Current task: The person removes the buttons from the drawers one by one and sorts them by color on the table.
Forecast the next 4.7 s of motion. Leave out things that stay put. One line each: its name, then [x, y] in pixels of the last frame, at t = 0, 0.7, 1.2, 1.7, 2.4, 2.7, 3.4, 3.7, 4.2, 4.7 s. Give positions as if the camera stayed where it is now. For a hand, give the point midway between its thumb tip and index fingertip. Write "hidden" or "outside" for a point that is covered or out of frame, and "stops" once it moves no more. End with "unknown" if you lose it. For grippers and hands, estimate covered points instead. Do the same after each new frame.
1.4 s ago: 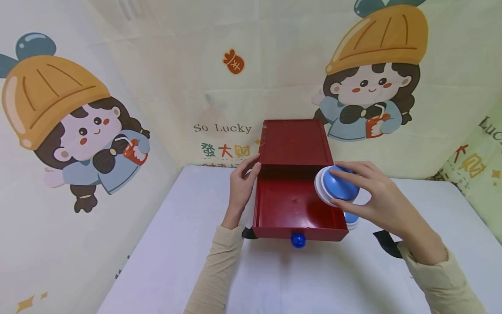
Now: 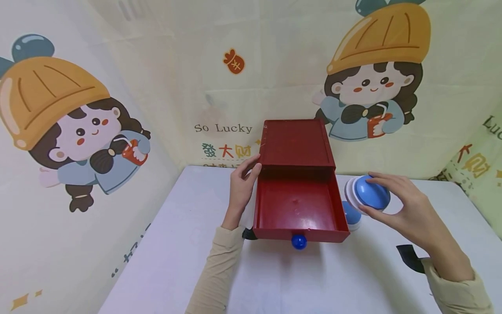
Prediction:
blue button with white base: [367, 194] [374, 199] [378, 205] [381, 207] [384, 213] [386, 214] [380, 215] stops
right hand: [368, 198] [373, 203] [377, 207] [379, 209] [380, 213] [381, 214] [377, 215] [374, 215] [375, 213] [378, 209]

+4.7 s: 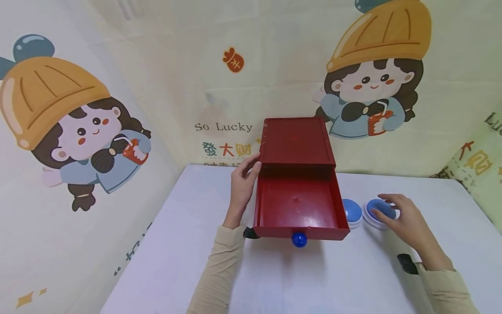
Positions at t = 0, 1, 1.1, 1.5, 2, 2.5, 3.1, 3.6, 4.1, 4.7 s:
right hand: [379, 207] [372, 208] [371, 209] [369, 211] [365, 216] [359, 228] [342, 236] [328, 242] [316, 245] [309, 242]

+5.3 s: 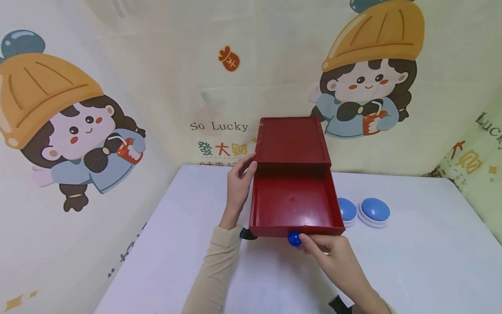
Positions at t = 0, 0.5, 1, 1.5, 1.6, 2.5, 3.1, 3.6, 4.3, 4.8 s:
red drawer with blue knob: [295, 204] [294, 204] [293, 202] [294, 200] [293, 199] [294, 195] [294, 191] [293, 187] [293, 184] [293, 181]
right hand: [299, 241] [298, 238] [296, 236] [296, 231] [296, 230] [297, 219] [297, 211] [296, 204] [295, 197] [295, 190]

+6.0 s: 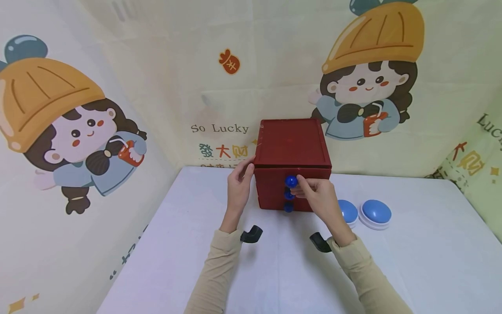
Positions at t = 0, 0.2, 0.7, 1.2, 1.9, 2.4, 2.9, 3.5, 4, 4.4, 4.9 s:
right hand: [295, 182] [295, 180] [294, 178] [300, 185] [295, 193] [291, 195] [291, 195] [290, 198] [290, 200] [290, 202] [290, 207]

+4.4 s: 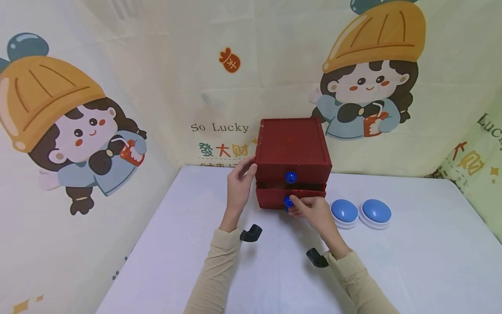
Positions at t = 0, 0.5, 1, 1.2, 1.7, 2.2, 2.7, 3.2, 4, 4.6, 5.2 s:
red drawer with blue knob: [291, 196] [291, 197] [291, 199] [291, 199] [291, 200] [294, 201] [293, 202] [293, 204] [293, 207] [294, 211] [294, 212]
right hand: [290, 202] [291, 207] [290, 212] [290, 213] [290, 216] [292, 218] [291, 221] [292, 226] [293, 234] [294, 239] [293, 242]

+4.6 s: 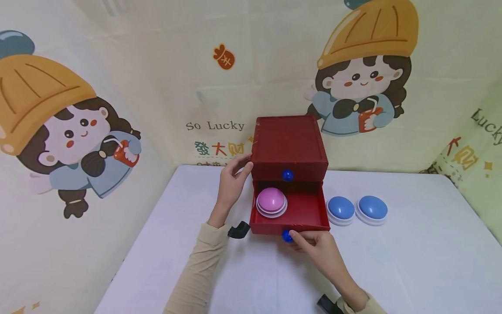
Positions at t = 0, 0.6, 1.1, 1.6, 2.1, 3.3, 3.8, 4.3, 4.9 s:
right hand: [289, 238] [289, 241] [289, 245] [293, 244] [299, 240] [303, 215] [300, 205] [295, 200] [290, 201]

